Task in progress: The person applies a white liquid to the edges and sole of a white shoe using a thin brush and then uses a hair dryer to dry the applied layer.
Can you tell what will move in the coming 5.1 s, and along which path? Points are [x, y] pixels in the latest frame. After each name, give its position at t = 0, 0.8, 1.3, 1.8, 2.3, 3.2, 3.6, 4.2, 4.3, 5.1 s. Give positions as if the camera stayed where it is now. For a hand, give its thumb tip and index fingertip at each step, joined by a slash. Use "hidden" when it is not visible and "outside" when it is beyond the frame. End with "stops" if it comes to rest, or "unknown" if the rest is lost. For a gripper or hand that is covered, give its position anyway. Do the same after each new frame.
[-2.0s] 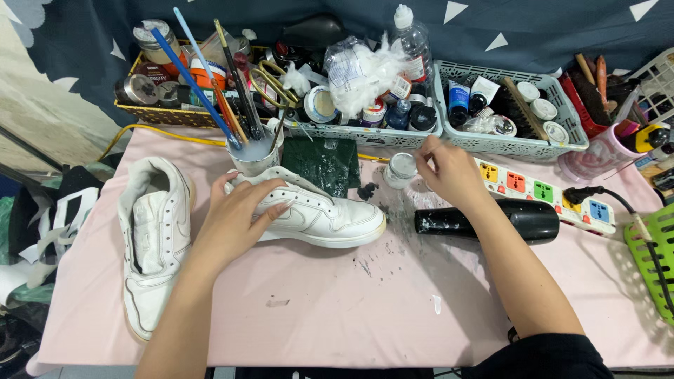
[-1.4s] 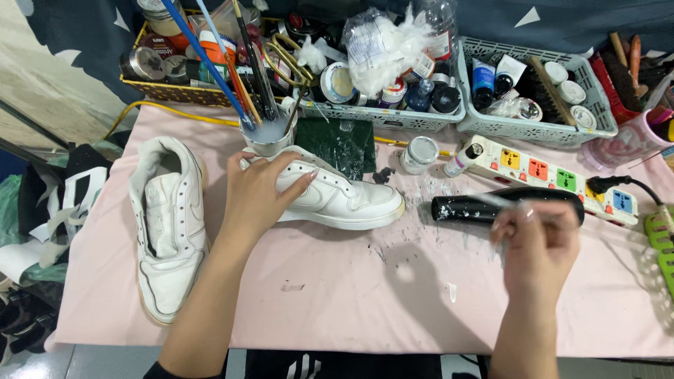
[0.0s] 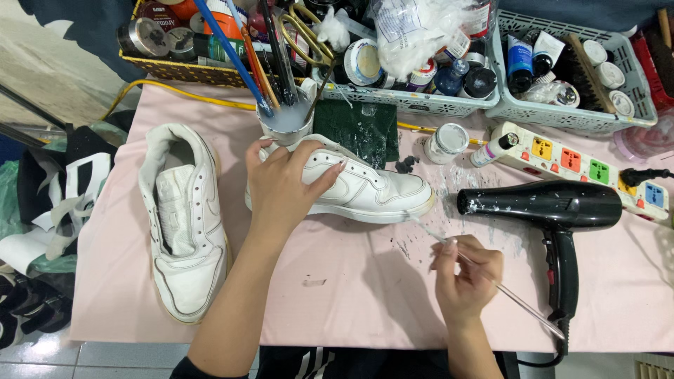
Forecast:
thin clear-handled paintbrush: [482, 274] [469, 283] [500, 274] [460, 282] [511, 154] [576, 200] [502, 233] [501, 248] [512, 248] [497, 276]
right hand: [443, 243]/[456, 250] [421, 241]/[434, 245] [456, 239]/[467, 246] [426, 254]/[442, 257] [489, 148]/[503, 149] [534, 179]/[550, 184] [468, 224]/[481, 227] [462, 233]/[477, 236] [466, 226]/[477, 231] [459, 238]/[470, 247]

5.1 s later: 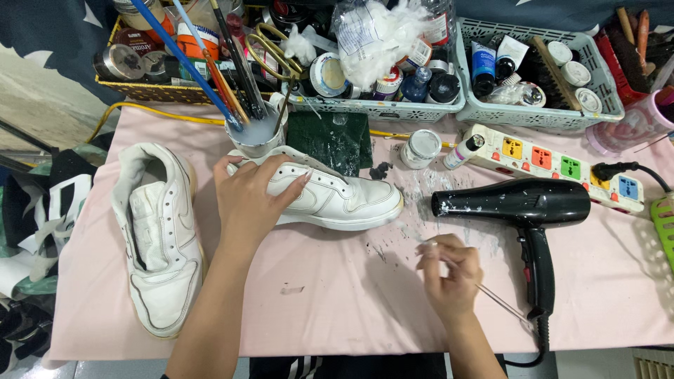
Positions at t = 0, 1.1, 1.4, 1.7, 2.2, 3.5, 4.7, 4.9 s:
thin clear-handled paintbrush: [465, 278] [491, 177] [452, 148] [468, 143] [464, 257] [469, 274] [464, 278] [461, 262]
left hand: [306, 178]/[286, 162] [302, 176]/[285, 166] [299, 172]/[280, 163] stops
right hand: [428, 242]/[438, 251] [462, 167]/[472, 166] [435, 143]/[443, 137] [445, 143]/[456, 140] [427, 242]/[440, 245] [436, 246]/[448, 254] [428, 243]/[440, 250] [436, 237]/[445, 243]

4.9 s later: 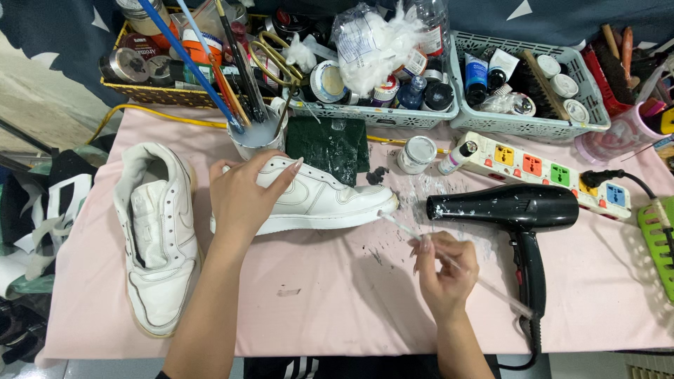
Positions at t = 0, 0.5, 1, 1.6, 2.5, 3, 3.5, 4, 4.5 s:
thin clear-handled paintbrush: [456, 264] [501, 242] [449, 142] [507, 176] [452, 270] [453, 274] [433, 284] stops
right hand: [431, 239]/[441, 245] [465, 216]/[476, 222] [425, 148]/[432, 142] [491, 167]/[501, 177] [418, 249]/[433, 255] [420, 250]/[433, 255] [407, 256]/[416, 260] [406, 258]/[416, 262] [399, 263]/[411, 266]

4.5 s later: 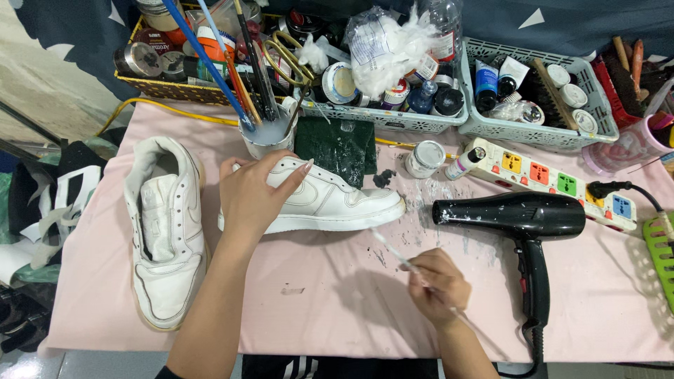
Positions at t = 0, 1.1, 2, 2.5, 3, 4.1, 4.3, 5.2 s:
thin clear-handled paintbrush: [437, 292] [489, 259] [487, 251] [491, 248] [521, 245] [517, 187] [518, 245] [484, 263]
left hand: [308, 170]/[291, 159] [309, 169]/[292, 159] [309, 169]/[291, 158] [309, 172]/[292, 160] [311, 175]/[292, 162] [307, 179]/[290, 166] stops
right hand: [407, 265]/[418, 269] [459, 233]/[471, 243] [462, 232]/[471, 238] [465, 225]/[474, 233] [504, 222]/[507, 225] [505, 175]/[509, 181] [512, 232]/[512, 240] [476, 250]/[480, 257]

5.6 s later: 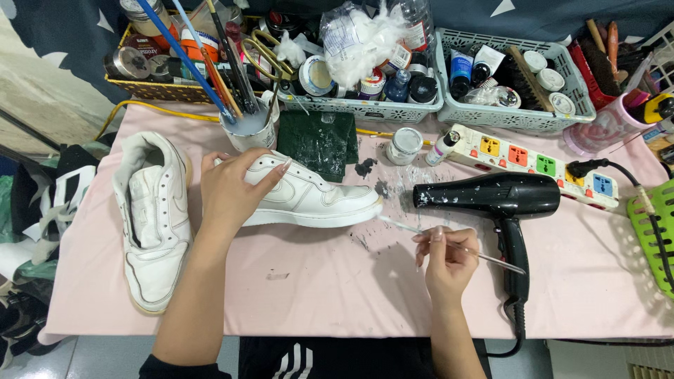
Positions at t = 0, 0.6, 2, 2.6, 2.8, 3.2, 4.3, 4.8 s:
thin clear-handled paintbrush: [451, 244] [457, 240] [425, 256] [459, 260] [448, 261] [429, 252] [428, 271] [400, 274]
right hand: [438, 233]/[445, 239] [444, 227]/[448, 234] [411, 245]/[415, 251] [441, 241]/[451, 246] [428, 242]/[439, 245] [406, 236]/[419, 241] [411, 244]/[422, 249] [376, 254]/[386, 255]

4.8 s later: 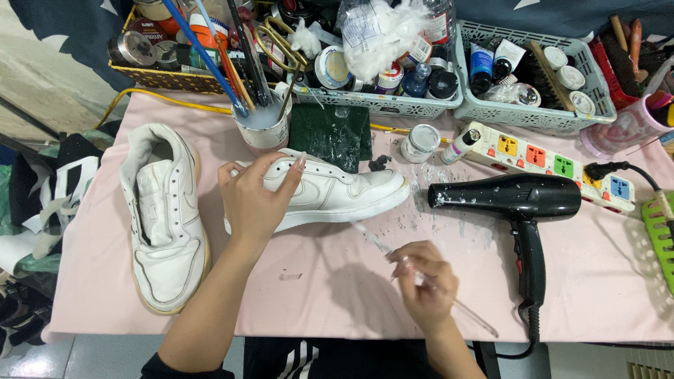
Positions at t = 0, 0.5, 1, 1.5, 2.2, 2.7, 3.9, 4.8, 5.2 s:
white sneaker: [317, 192] [326, 194] [329, 199] [331, 202] [328, 225] [331, 223] [318, 228] [318, 214] [351, 217]
thin clear-handled paintbrush: [425, 279] [513, 258] [522, 262] [534, 275] [571, 219] [460, 139] [540, 276] [456, 298] [558, 325]
left hand: [303, 167]/[285, 160] [303, 171]/[291, 162] [296, 172]/[287, 163] [294, 179]/[283, 167] [321, 189]/[299, 186] [331, 181]/[301, 184] [336, 210]/[308, 184] [330, 194]/[301, 175] [300, 205]/[284, 187]
right hand: [400, 258]/[410, 259] [494, 238]/[506, 244] [504, 245]/[513, 250] [533, 263]/[538, 268] [563, 211]/[572, 214] [443, 145]/[451, 139] [525, 265]/[529, 266] [430, 279]/[444, 284] [551, 310]/[556, 321]

